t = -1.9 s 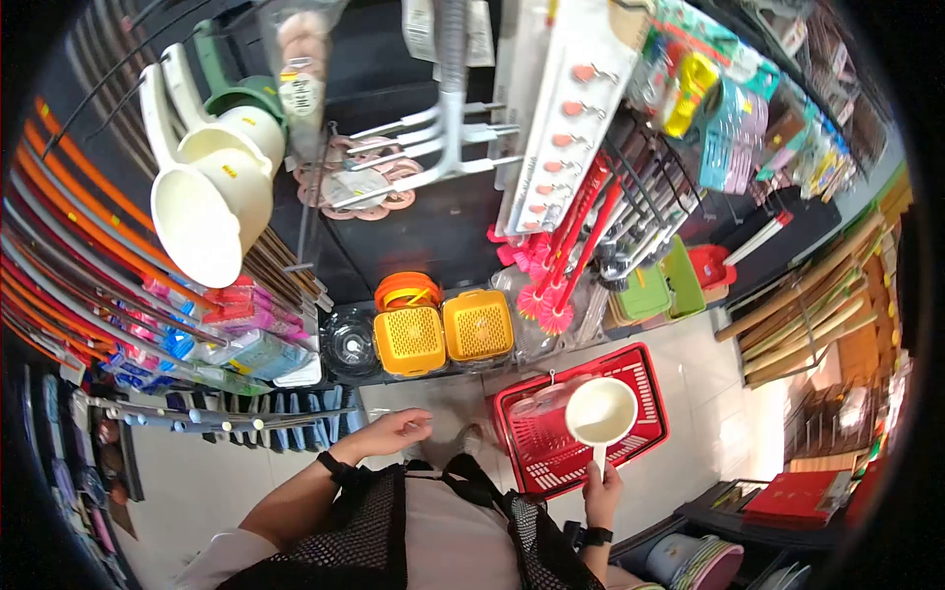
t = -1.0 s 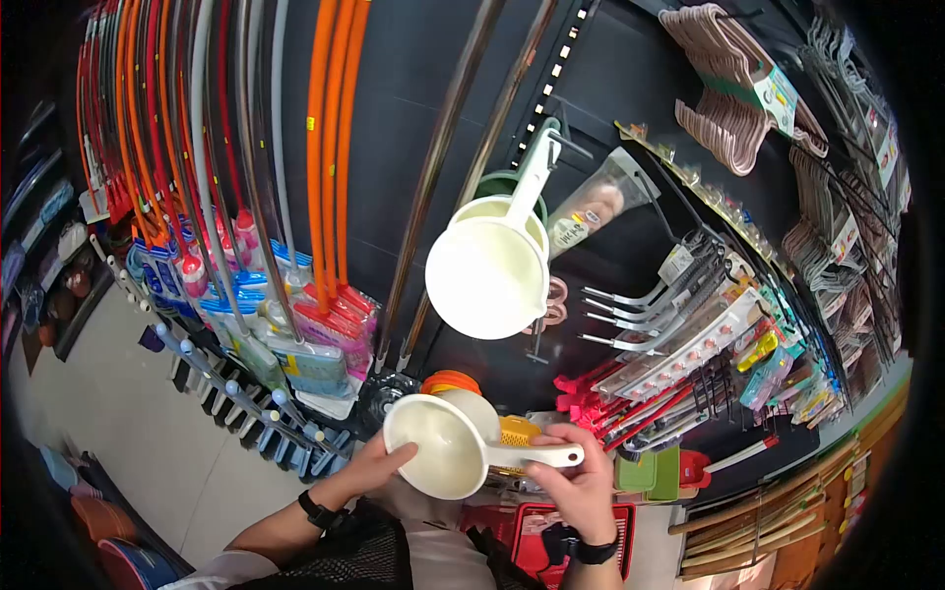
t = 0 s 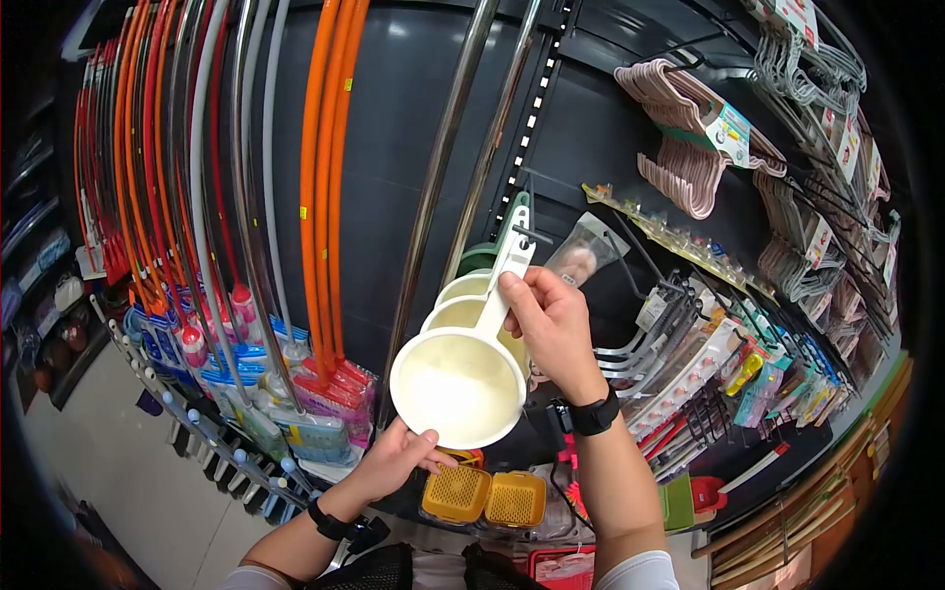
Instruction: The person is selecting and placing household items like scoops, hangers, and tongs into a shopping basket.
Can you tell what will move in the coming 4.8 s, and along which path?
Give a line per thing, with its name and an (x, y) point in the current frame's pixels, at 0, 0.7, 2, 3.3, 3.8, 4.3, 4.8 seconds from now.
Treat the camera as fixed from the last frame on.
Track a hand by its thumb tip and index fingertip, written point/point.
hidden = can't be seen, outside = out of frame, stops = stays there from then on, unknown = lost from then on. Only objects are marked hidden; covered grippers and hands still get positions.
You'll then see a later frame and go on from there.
cream plastic water scoop: (459, 383) (470, 357) stops
pink flower-shaped clip hanger: (565, 568) (565, 568) (565, 568) (574, 563) (632, 587) outside outside
left hand: (434, 429)/(435, 407) (438, 408)/(440, 394) outside (567, 560)/(565, 548) (634, 586)/(634, 579) outside outside
right hand: (507, 275)/(502, 286) (508, 289)/(509, 282) outside outside outside outside (525, 589)/(520, 588)

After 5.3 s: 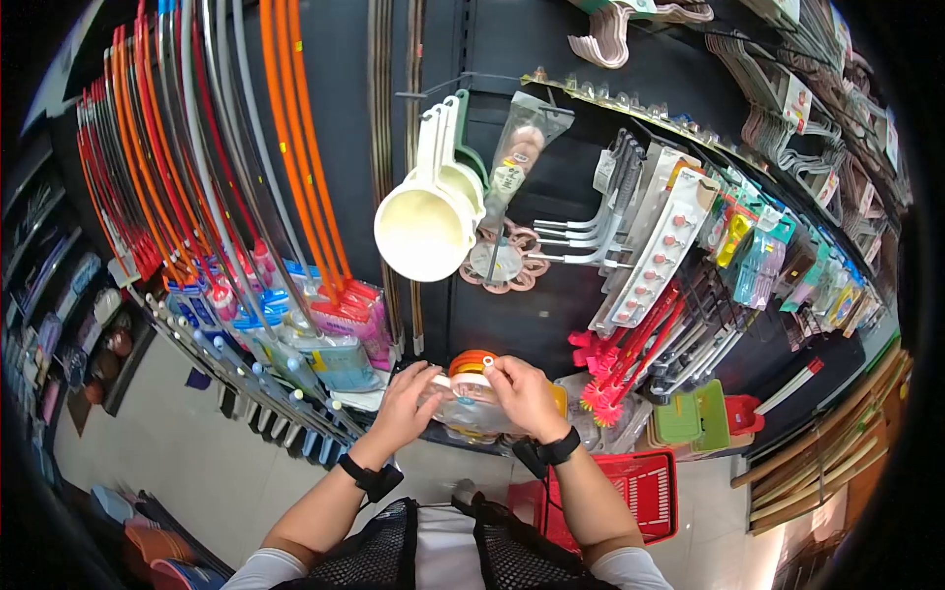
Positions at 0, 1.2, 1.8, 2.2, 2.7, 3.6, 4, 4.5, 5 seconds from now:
pink flower-shaped clip hanger: (472, 406) (478, 301) (485, 256) (491, 267) stops
red shopping basket: (608, 500) (608, 500) (608, 500) (608, 500) (608, 500) (608, 500) (602, 505) (586, 503) (591, 501)
left hand: (440, 397)/(438, 370) (453, 308)/(444, 279) (428, 389)/(419, 367) (433, 403)/(431, 381) (460, 470)/(470, 452) (552, 552)/(553, 536) (537, 536)/(520, 517) (539, 533)/(524, 524) (551, 528)/(530, 516)
right hand: (491, 370)/(494, 369) (501, 256)/(500, 260) (509, 223)/(512, 222) (527, 298)/(528, 288) (555, 496)/(552, 495) (640, 550)/(636, 549) (665, 530)/(665, 525) (662, 521)/(665, 516) (674, 503)/(675, 500)

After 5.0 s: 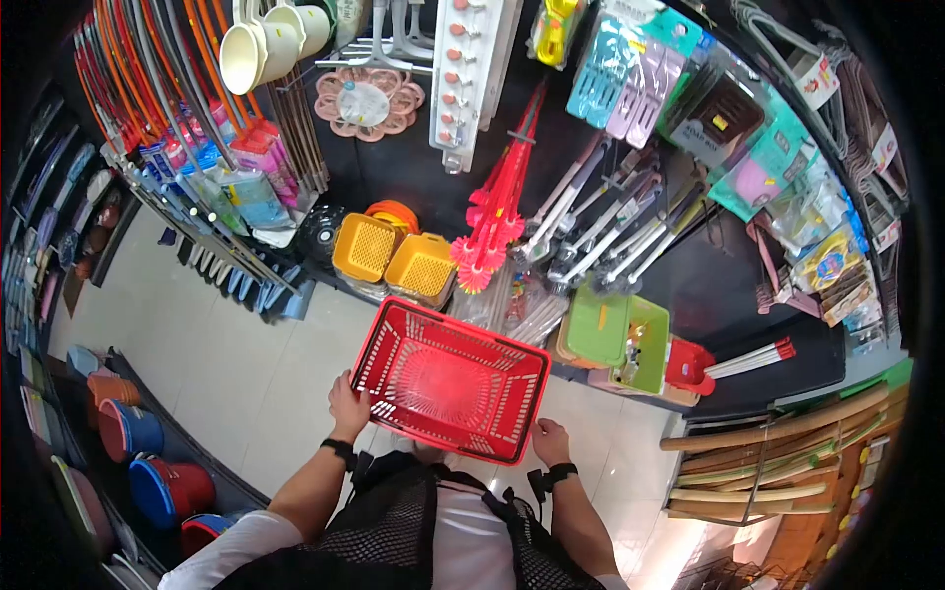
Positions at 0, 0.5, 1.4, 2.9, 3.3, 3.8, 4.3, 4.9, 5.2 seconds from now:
red toilet brush: hidden (505, 208) (521, 238) (499, 384) (511, 387) (529, 384) stops
red toilet brush: hidden hidden hidden hidden hidden hidden hidden (498, 194) (477, 187)
left hand: (366, 384)/(348, 361) (365, 411)/(344, 384) (427, 432)/(411, 407) (477, 471)/(460, 453) (470, 460)/(456, 439) (458, 460)/(448, 440) (466, 457)/(452, 438) (484, 469)/(463, 458) (487, 479)/(467, 469)
right hand: (533, 423)/(540, 421) (515, 188)/(531, 176) (535, 225)/(539, 220) (545, 380)/(540, 373) (572, 380)/(567, 381) (595, 381)/(592, 381) (625, 359)/(627, 352) (517, 170)/(523, 154) (495, 152)/(499, 155)

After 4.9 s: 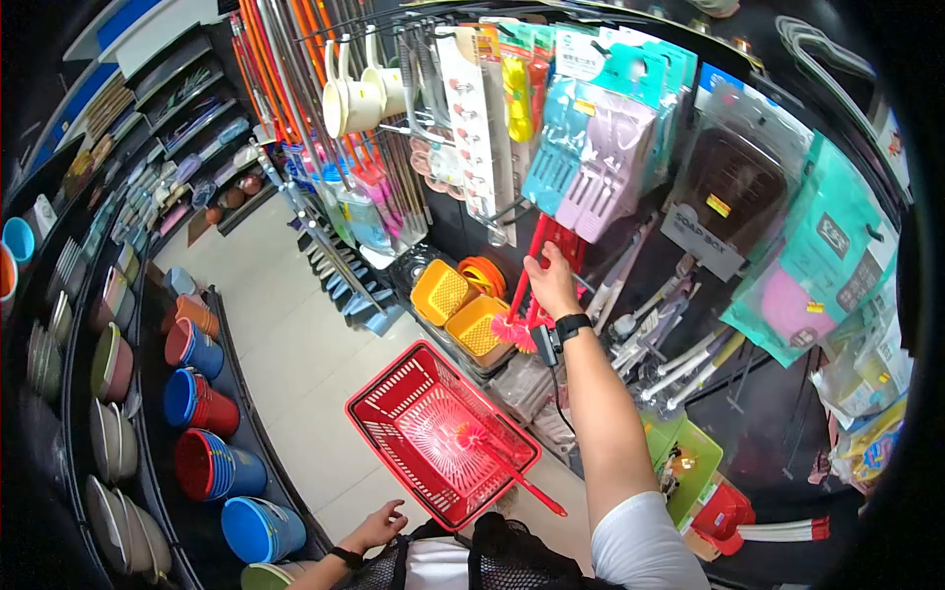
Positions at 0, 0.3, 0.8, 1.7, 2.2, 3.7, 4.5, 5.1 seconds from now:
red toilet brush: (526, 276) (513, 265) (500, 300) (484, 489) (504, 486) (489, 466) stops
red toilet brush: hidden hidden hidden hidden hidden (538, 282) (500, 300) (487, 478)
left hand: (406, 512)/(400, 496) (404, 521)/(399, 506) (395, 483)/(396, 464) (439, 477)/(449, 468) (403, 484)/(411, 473) (396, 499)/(395, 488) (408, 482)/(411, 465) (421, 471)/(433, 446)
right hand: (526, 256)/(545, 240) (515, 233)/(524, 237) (465, 288)/(476, 282) (475, 523)/(480, 514) (522, 506)/(522, 503) (529, 248)/(551, 237) (475, 294)/(485, 286) (462, 481)/(468, 473)

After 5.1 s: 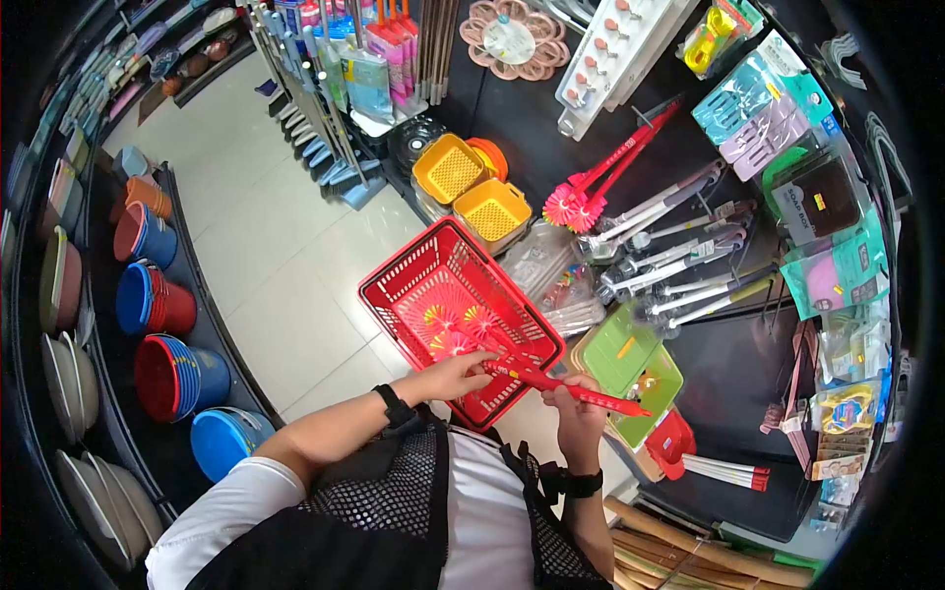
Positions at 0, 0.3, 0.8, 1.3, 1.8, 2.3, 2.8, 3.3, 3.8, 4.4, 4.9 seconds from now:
red toilet brush: (537, 379) (515, 393) stops
red toilet brush: hidden hidden hidden hidden hidden (600, 173) (590, 190) (576, 316) (543, 359) (533, 350) (549, 360)
left hand: (490, 374)/(499, 345) (475, 391)/(484, 372) (427, 388)/(431, 377) (428, 388)/(430, 380) (433, 388)/(432, 378) (421, 402)/(417, 392) (444, 371)/(445, 354) (492, 340)/(489, 300) (497, 348)/(498, 322) (464, 366)/(463, 341) (449, 371)/(446, 348)
right hand: (563, 385)/(569, 376) (543, 401)/(545, 394) (533, 408)/(533, 400) (539, 436)/(531, 434) (611, 230)/(609, 224) (620, 142)/(621, 148) (600, 181)/(606, 178) (597, 310)/(602, 306) (554, 360)/(558, 352) (567, 354)/(561, 349) (584, 372)/(578, 367)

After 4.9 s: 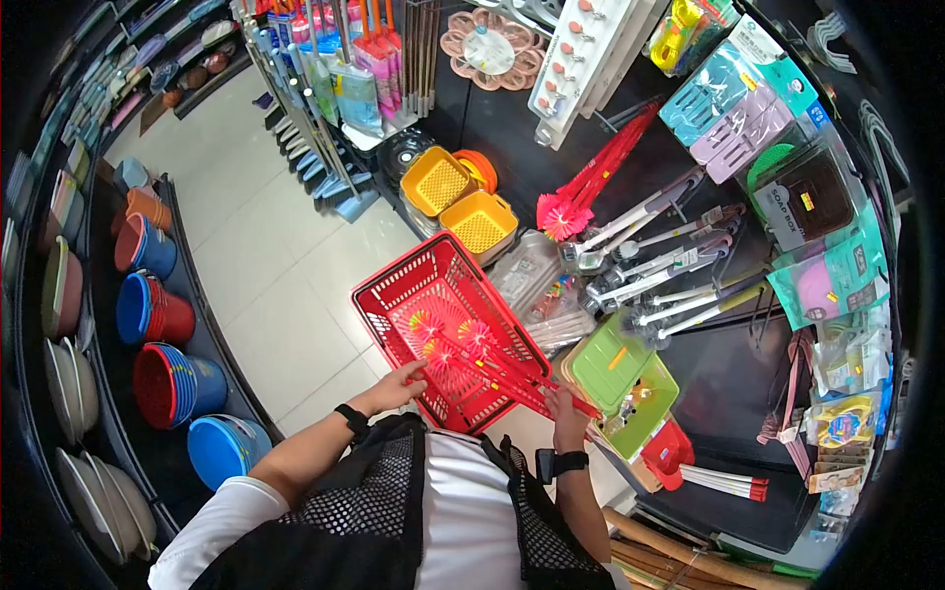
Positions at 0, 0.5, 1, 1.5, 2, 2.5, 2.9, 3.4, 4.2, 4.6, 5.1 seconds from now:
red toilet brush: (520, 373) (519, 370) (525, 363) (526, 357) stops
red toilet brush: (503, 388) (505, 385) (512, 375) (515, 370) stops
red toilet brush: (530, 372) (528, 364) (537, 363) (537, 359) stops
red toilet brush: hidden hidden hidden hidden hidden hidden hidden (606, 179) (586, 183) (578, 230) (528, 393)
left hand: (426, 382)/(425, 359) (424, 391)/(426, 369) (426, 391)/(426, 370) (426, 392)/(424, 372) (409, 382)/(403, 361) (414, 391)/(409, 377) (418, 392)/(413, 367) (433, 390)/(430, 367) (426, 385)/(423, 362) (444, 365)/(447, 340) (452, 373)/(459, 340)
right hand: (563, 384)/(558, 379) (561, 376)/(555, 372) (562, 378)/(557, 376) (553, 365)/(544, 369) (508, 404)/(509, 416) (505, 400)/(511, 397) (513, 396)/(523, 408) (607, 215)/(610, 207) (590, 163)/(596, 160) (582, 225)/(590, 216) (556, 393)/(562, 388)

